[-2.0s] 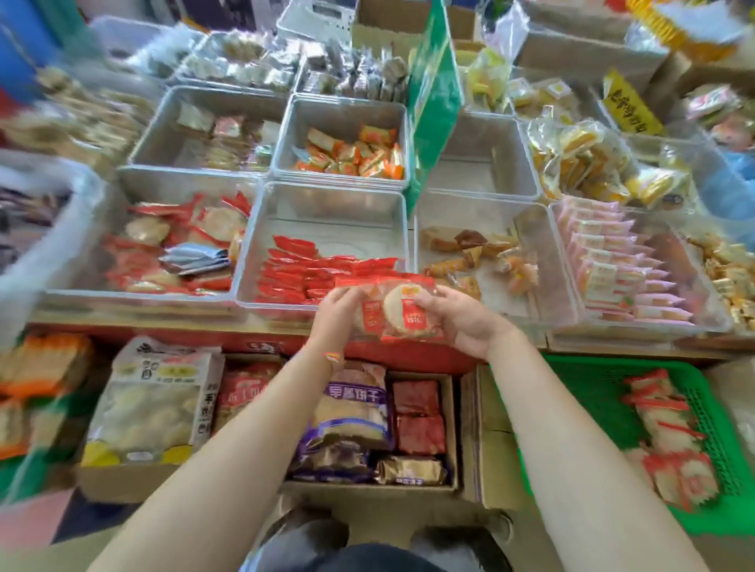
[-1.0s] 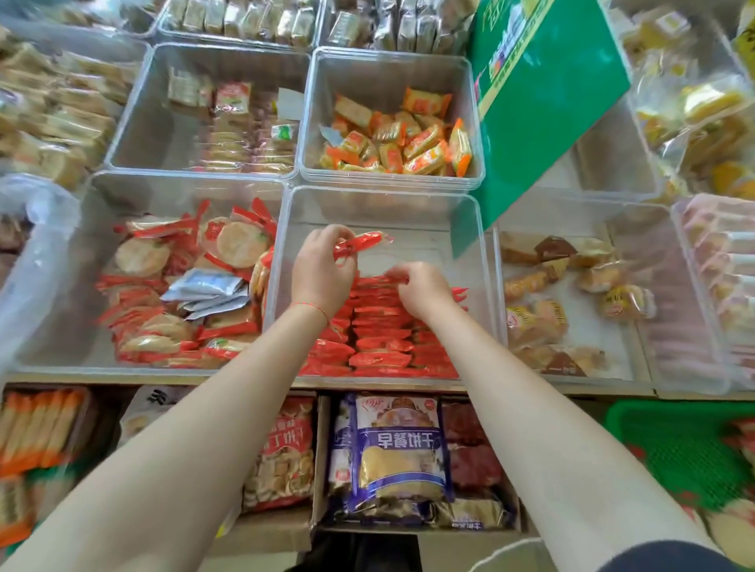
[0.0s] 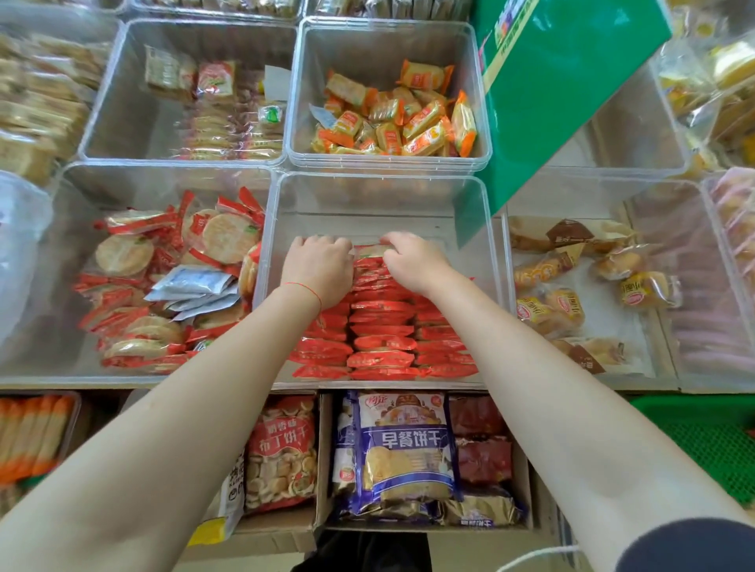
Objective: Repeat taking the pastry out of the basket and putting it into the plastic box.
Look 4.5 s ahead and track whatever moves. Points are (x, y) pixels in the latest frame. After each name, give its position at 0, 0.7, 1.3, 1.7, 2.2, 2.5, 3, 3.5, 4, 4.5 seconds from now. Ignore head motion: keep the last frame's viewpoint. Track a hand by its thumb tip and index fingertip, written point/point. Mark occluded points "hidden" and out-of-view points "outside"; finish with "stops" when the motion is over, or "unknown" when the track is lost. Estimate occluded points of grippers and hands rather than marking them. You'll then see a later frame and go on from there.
round pastry in red-edged wrapper: (367, 252) (342, 260) (386, 268) (386, 268) hidden hidden hidden hidden hidden hidden
round pastry in red-edged wrapper: outside outside outside outside outside outside outside outside outside (750, 447)
left hand: (348, 251)/(344, 249) (321, 251)/(316, 251) (382, 291)/(369, 305) (581, 393)/(568, 409) outside outside outside outside outside (748, 431)/outside
right hand: (390, 252)/(384, 242) (359, 248)/(367, 263) (429, 297)/(420, 303) (614, 395)/(597, 407) outside outside outside outside outside outside/(748, 427)

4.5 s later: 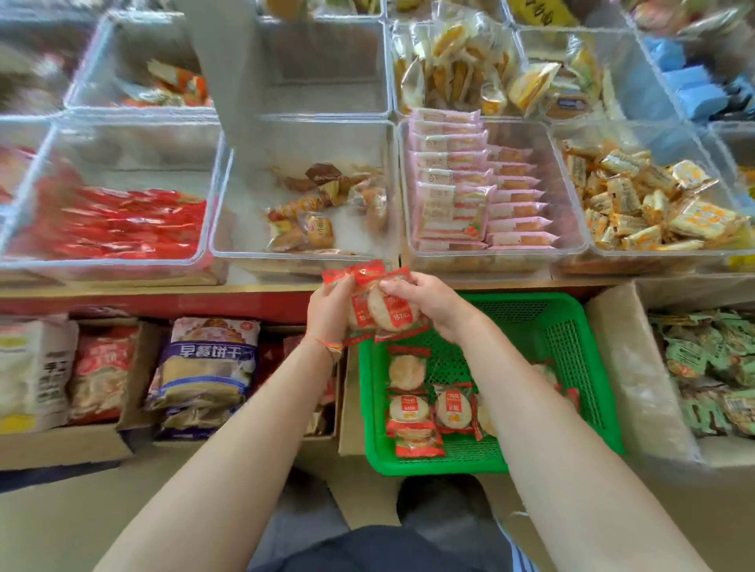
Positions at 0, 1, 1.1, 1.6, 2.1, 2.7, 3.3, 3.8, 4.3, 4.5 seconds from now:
round pastry in red-edged wrapper: (359, 302) (10, 139) (18, 135) (89, 133) (137, 172) (123, 175) (123, 175) hidden hidden hidden
round pastry in red-edged wrapper: (393, 305) (177, 188) (180, 199) (185, 195) (185, 195) (185, 195) (185, 195) hidden hidden hidden
left hand: (353, 279)/(364, 281) (87, 177)/(88, 166) (93, 173)/(96, 162) (146, 164)/(156, 153) (170, 183)/(187, 191) (163, 181)/(177, 182) (287, 206)/(289, 227) (433, 356)/(433, 361) (432, 424)/(408, 391) (429, 380)/(417, 380)
right hand: (378, 286)/(379, 285) (185, 177)/(175, 175) (189, 180)/(183, 184) (167, 165)/(157, 143) (199, 189)/(190, 174) (183, 194)/(183, 180) (310, 225)/(306, 233) (465, 371)/(463, 370) (449, 400)/(445, 383) (448, 397)/(454, 391)

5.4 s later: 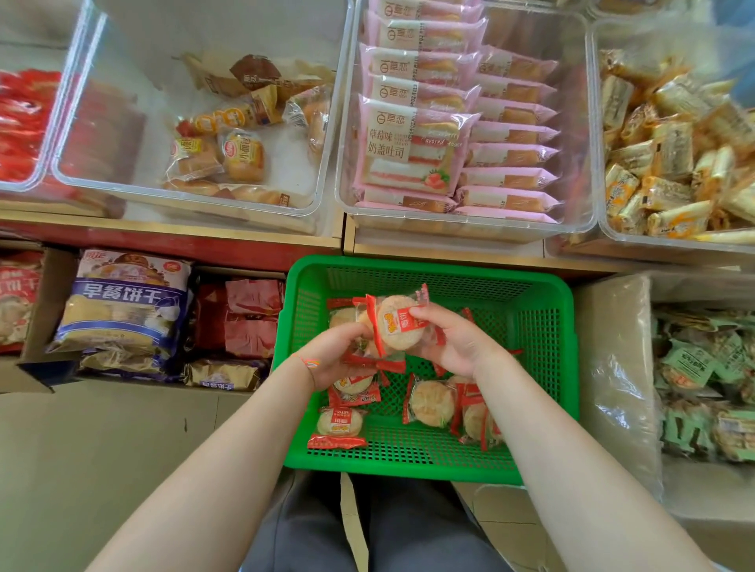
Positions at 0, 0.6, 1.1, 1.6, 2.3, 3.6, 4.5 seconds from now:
round pastry in red-edged wrapper: (399, 322) (416, 322) (438, 289) (167, 258) outside outside outside
round pastry in red-edged wrapper: (365, 340) (360, 322) (377, 304) (187, 281) outside outside hidden
left hand: (374, 337)/(383, 333) (358, 322)/(353, 311) (370, 325)/(372, 309) (150, 282)/(150, 270) outside outside outside
right hand: (405, 314)/(394, 309) (423, 316)/(416, 315) (443, 280)/(433, 286) (200, 274)/(196, 263) outside outside outside

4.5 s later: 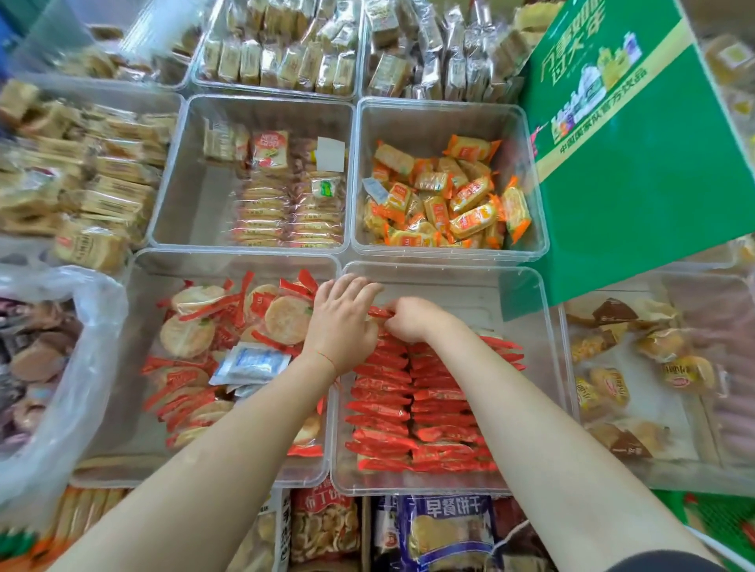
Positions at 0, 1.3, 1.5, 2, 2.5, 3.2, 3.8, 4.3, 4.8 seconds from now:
round pastry in red-edged wrapper: (657, 511) (657, 511) (657, 511) (657, 511) (657, 511) (657, 511) (657, 519) (737, 552) (688, 536)
left hand: (367, 320)/(377, 288) (371, 308)/(369, 292) (431, 331)/(412, 311) outside (714, 564)/(673, 540) (692, 535)/(658, 515) (691, 565)/(688, 510) outside (742, 548)/(748, 558)
right hand: (390, 320)/(383, 320) (422, 319)/(411, 316) (489, 348)/(475, 347) outside (742, 570)/(725, 549) (749, 557)/(733, 534) outside/(746, 534) outside outside

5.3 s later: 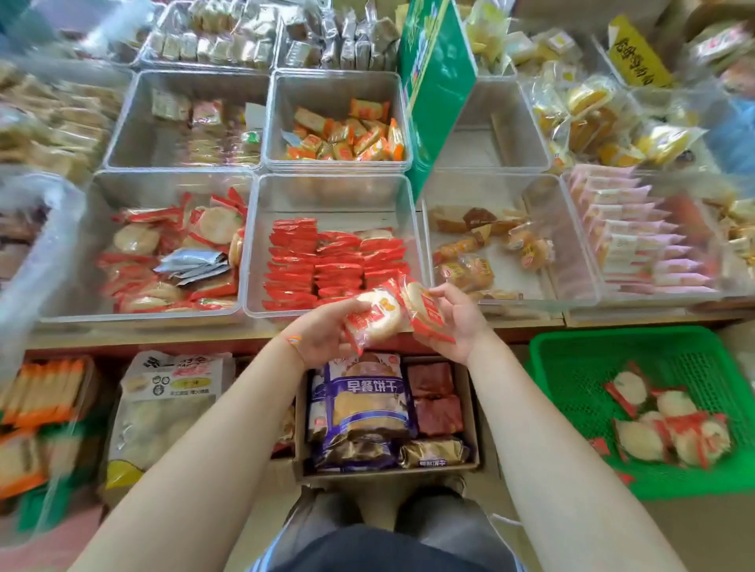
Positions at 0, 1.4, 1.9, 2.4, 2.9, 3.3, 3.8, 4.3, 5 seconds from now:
round pastry in red-edged wrapper: (375, 316) (342, 212) (324, 231) hidden hidden hidden hidden hidden hidden
left hand: (373, 310)/(377, 312) (321, 208)/(328, 199) (313, 222)/(304, 226) (308, 222)/(301, 227) (310, 211)/(311, 205) (350, 215)/(349, 219) (551, 287)/(543, 293) (620, 381)/(618, 388) (642, 442)/(619, 427)
right hand: (428, 295)/(410, 300) (343, 210)/(349, 185) (324, 221)/(328, 217) (311, 212)/(340, 229) (325, 203)/(334, 217) (372, 211)/(377, 227) (563, 265)/(565, 288) (631, 370)/(622, 362) (632, 394)/(635, 379)

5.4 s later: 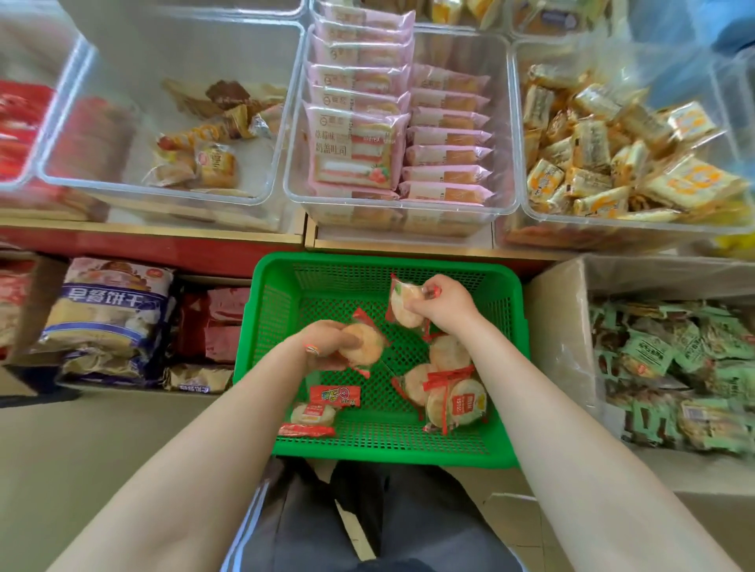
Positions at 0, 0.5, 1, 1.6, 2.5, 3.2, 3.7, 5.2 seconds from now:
round pastry in red-edged wrapper: (362, 343) (269, 326) outside outside outside outside outside outside
round pastry in red-edged wrapper: (408, 303) (300, 277) (18, 187) outside (18, 63) hidden hidden hidden
left hand: (361, 345)/(362, 338) (288, 323)/(289, 273) (24, 278)/(62, 248) outside outside outside outside outside/(14, 71)
right hand: (405, 304)/(420, 294) (305, 294)/(316, 267) (26, 200)/(37, 180) outside (24, 55)/(28, 55) (59, 97)/(79, 108) outside (10, 45)/(62, 81)

